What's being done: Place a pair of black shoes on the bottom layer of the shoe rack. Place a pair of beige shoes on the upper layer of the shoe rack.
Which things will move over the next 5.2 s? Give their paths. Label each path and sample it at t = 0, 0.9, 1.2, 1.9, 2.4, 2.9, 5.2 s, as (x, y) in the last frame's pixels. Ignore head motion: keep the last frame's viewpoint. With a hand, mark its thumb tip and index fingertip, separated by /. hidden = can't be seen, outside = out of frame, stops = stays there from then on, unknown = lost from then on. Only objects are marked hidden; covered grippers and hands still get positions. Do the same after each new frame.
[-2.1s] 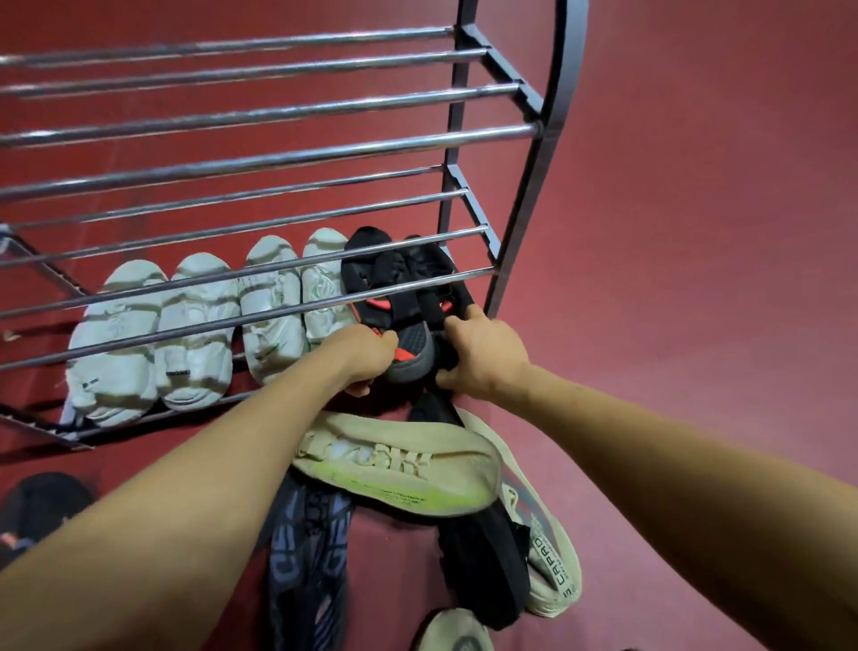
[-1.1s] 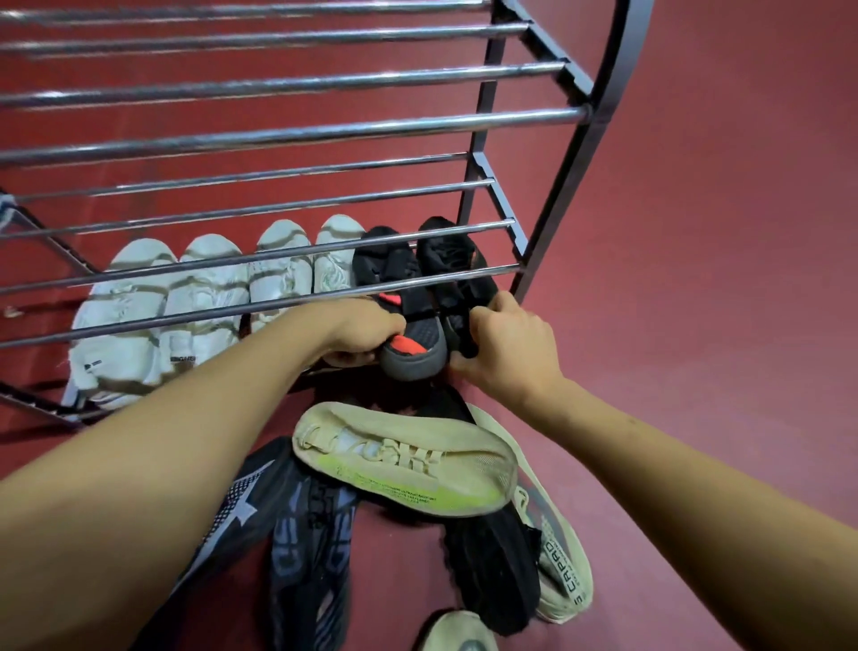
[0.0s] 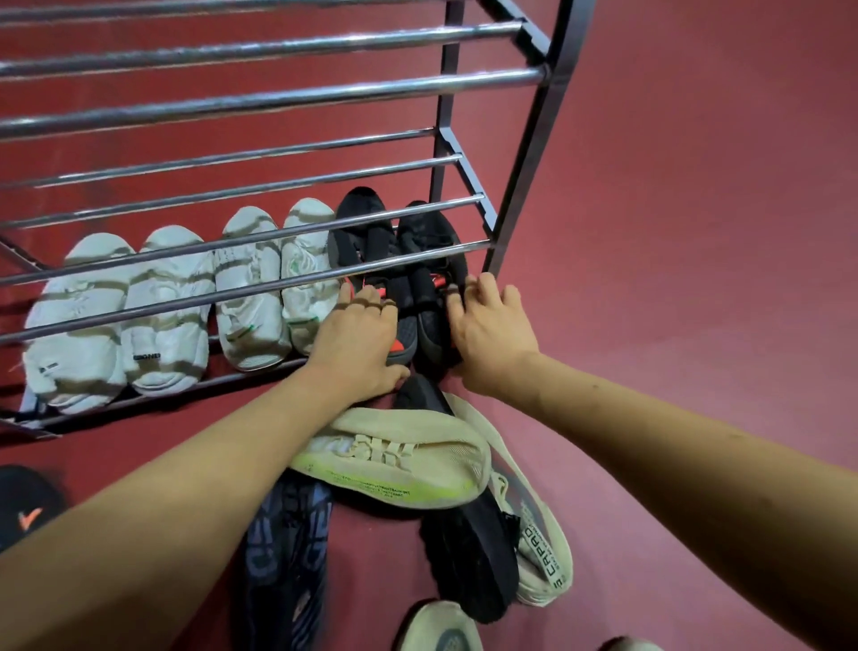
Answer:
black shoe with red heel tab: (373, 268) (369, 268) (367, 273) (366, 287) stops
black shoe with red heel tab: (434, 275) (428, 271) (425, 276) (404, 312) stops
beige shoe with lime stripe: (390, 456) (390, 456) (390, 456) (330, 508) (246, 548) (251, 537) (249, 526)
chunky beige sneaker with grey and pink trim: (526, 507) (526, 507) (526, 507) (526, 507) (493, 454) (369, 509) (349, 387)
chunky beige sneaker with grey and pink trim: (441, 630) (441, 630) (441, 630) (441, 630) (441, 630) (441, 630) (381, 536)
left hand: (412, 369)/(384, 298) (406, 354)/(381, 311) (381, 363)/(358, 320) (208, 532)/(228, 470) (222, 563)/(234, 576) (239, 545)/(230, 549) unknown
right hand: (445, 365)/(457, 293) (465, 309)/(464, 279) (458, 343)/(455, 305) (355, 453)/(381, 427) (452, 418)/(488, 423) (357, 483)/(397, 455) (363, 435)/(361, 378)

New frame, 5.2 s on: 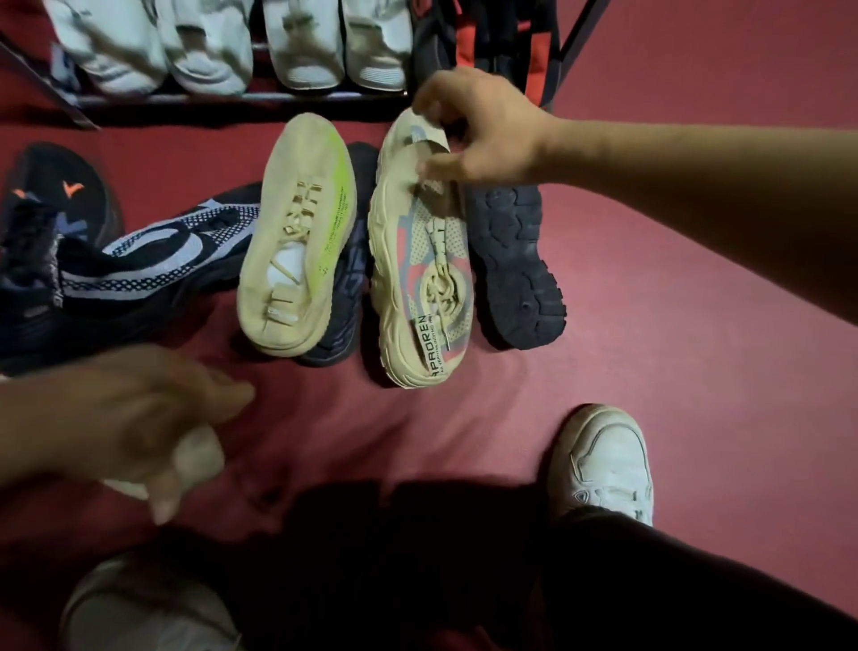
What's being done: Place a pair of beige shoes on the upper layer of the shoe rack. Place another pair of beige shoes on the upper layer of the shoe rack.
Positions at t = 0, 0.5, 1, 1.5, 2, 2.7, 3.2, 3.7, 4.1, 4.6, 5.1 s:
beige shoe with lime stripe: (298, 235) (298, 235) (298, 235) (269, 253) (287, 249) outside outside outside outside stops
beige shoe with lime stripe: hidden (384, 199) (367, 191) (323, 202) (174, 255) outside outside outside outside stops
chunky beige sneaker with grey and pink trim: (399, 141) (399, 141) (399, 141) (399, 141) (399, 141) (399, 141) (399, 141) (399, 141) (399, 141) (399, 141) (426, 249)
chunky beige sneaker with grey and pink trim: (424, 262) (410, 256) (410, 256) (410, 256) (410, 256) (410, 256) (410, 256) (410, 256) (410, 256) (418, 236) (350, 236)
right hand: (420, 169)/(422, 116) (419, 69)/(418, 121) (373, 209)/(403, 274) (372, 226)/(407, 264) (275, 263)/(304, 289) outside outside outside (236, 36)/outside (395, 238)/(450, 202) (436, 167)/(437, 223)

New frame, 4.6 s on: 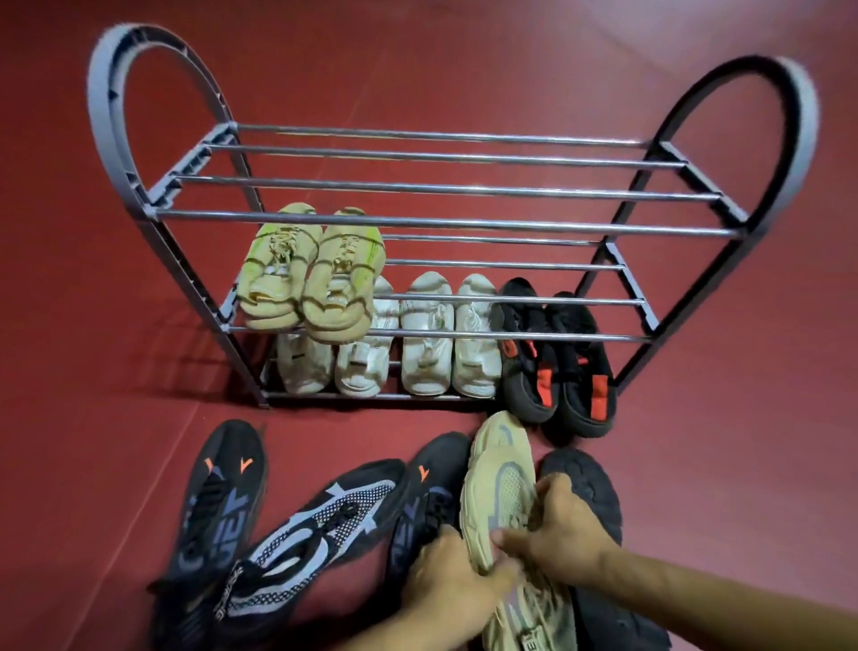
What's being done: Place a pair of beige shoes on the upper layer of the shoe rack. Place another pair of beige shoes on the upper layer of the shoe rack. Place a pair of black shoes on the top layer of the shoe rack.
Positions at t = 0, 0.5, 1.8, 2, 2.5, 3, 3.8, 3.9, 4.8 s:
chunky beige sneaker with grey and pink trim: (501, 432) (515, 543) (480, 270) (483, 275) (566, 267) (618, 273) (620, 291) stops
chunky beige sneaker with grey and pink trim: (512, 537) (462, 544) (426, 267) (426, 272) (458, 275) (559, 272) (549, 280) stops
black sneaker with white mesh pattern: (311, 548) (311, 548) (311, 548) (311, 548) (311, 548) (319, 542) (328, 535) (327, 532) (312, 546)
black sneaker with white mesh pattern: (597, 523) (597, 523) (597, 523) (597, 523) (597, 523) (597, 523) (597, 523) (597, 523) (509, 560)
left hand: (525, 557)/(478, 551) (454, 480)/(461, 494) (430, 275)/(415, 301) (440, 305)/(384, 285) (491, 309)/(462, 306) (588, 336)/(548, 307) (384, 556)/(346, 470) (373, 550)/(347, 465) (400, 573)/(384, 565)
right hand: (490, 533)/(536, 499) (528, 477)/(526, 519) (499, 265)/(513, 280) (499, 277)/(518, 266) (556, 323)/(588, 314) (613, 352)/(626, 283) (485, 576)/(535, 601) (449, 571)/(495, 608) (475, 612)/(512, 521)

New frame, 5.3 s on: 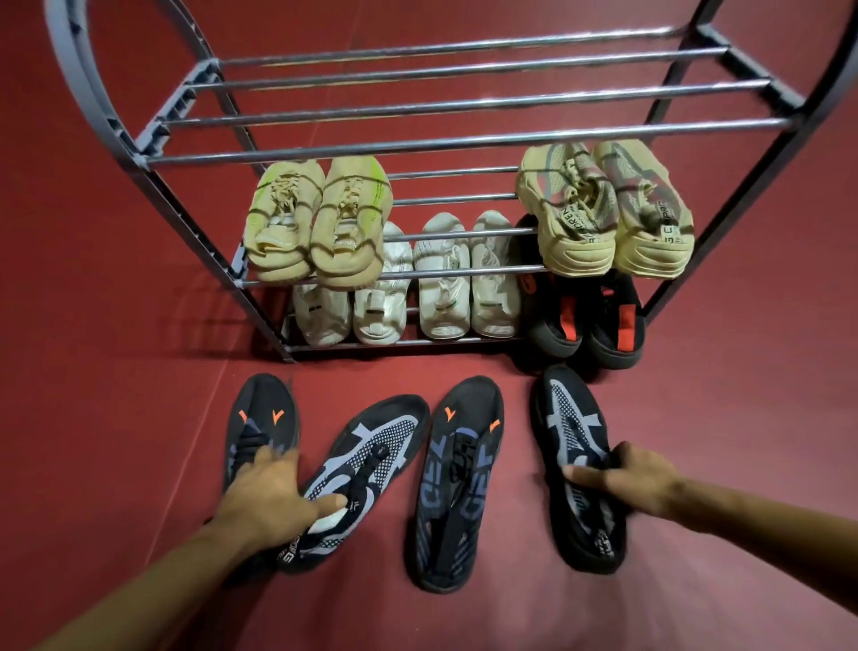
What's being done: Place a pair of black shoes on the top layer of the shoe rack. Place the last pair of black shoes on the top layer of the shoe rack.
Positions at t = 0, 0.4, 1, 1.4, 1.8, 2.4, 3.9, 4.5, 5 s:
black sneaker with white mesh pattern: (355, 481) (381, 496) (260, 73) (244, 96) (214, 78) (211, 85) stops
black sneaker with white mesh pattern: (578, 467) (586, 475) (394, 78) (334, 69) (310, 73) stops
black shoe with blue lettering and orange ticks: (259, 443) (259, 443) (259, 443) (259, 443) (259, 443) (259, 443) (408, 471) (412, 399) outside
black shoe with blue lettering and orange ticks: (456, 481) (456, 481) (456, 481) (456, 481) (456, 481) (456, 481) (481, 447) (544, 403) outside
left hand: (349, 495)/(305, 465) (374, 491)/(303, 504) (218, 47)/(236, 76) outside/(183, 73) (246, 125)/(207, 68) (263, 369)/(235, 355) (406, 504)/(400, 515) (386, 424)/(389, 419) (503, 49)/(474, 96)
right hand: (556, 468)/(603, 480) (601, 456)/(626, 480) outside/(464, 43) (316, 69)/(359, 54) (294, 161)/(309, 81) (389, 290)/(377, 254) (502, 445)/(521, 450) (572, 407)/(594, 431) outside

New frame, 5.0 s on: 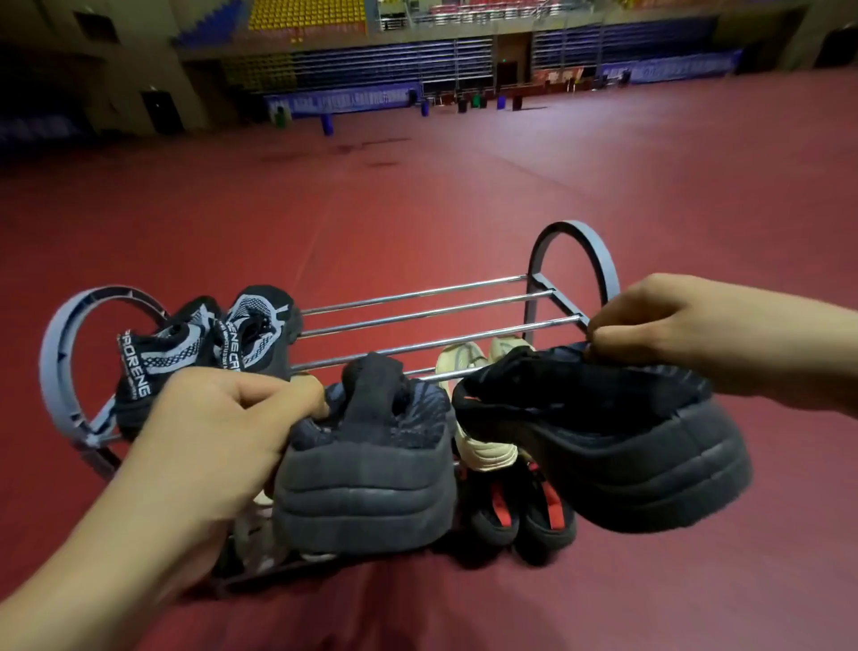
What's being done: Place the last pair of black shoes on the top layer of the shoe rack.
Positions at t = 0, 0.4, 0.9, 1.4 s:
black shoe with blue lettering and orange ticks: (369, 450) (395, 379) (462, 322) (480, 310)
black shoe with blue lettering and orange ticks: (603, 430) (556, 329) (528, 306) (539, 300)
left hand: (346, 396)/(334, 418) (335, 322)/(334, 369) (420, 316)/(416, 341) (488, 344)/(465, 325)
right hand: (577, 349)/(609, 378) (564, 267)/(601, 298) (556, 284)/(551, 290) (536, 346)/(564, 326)

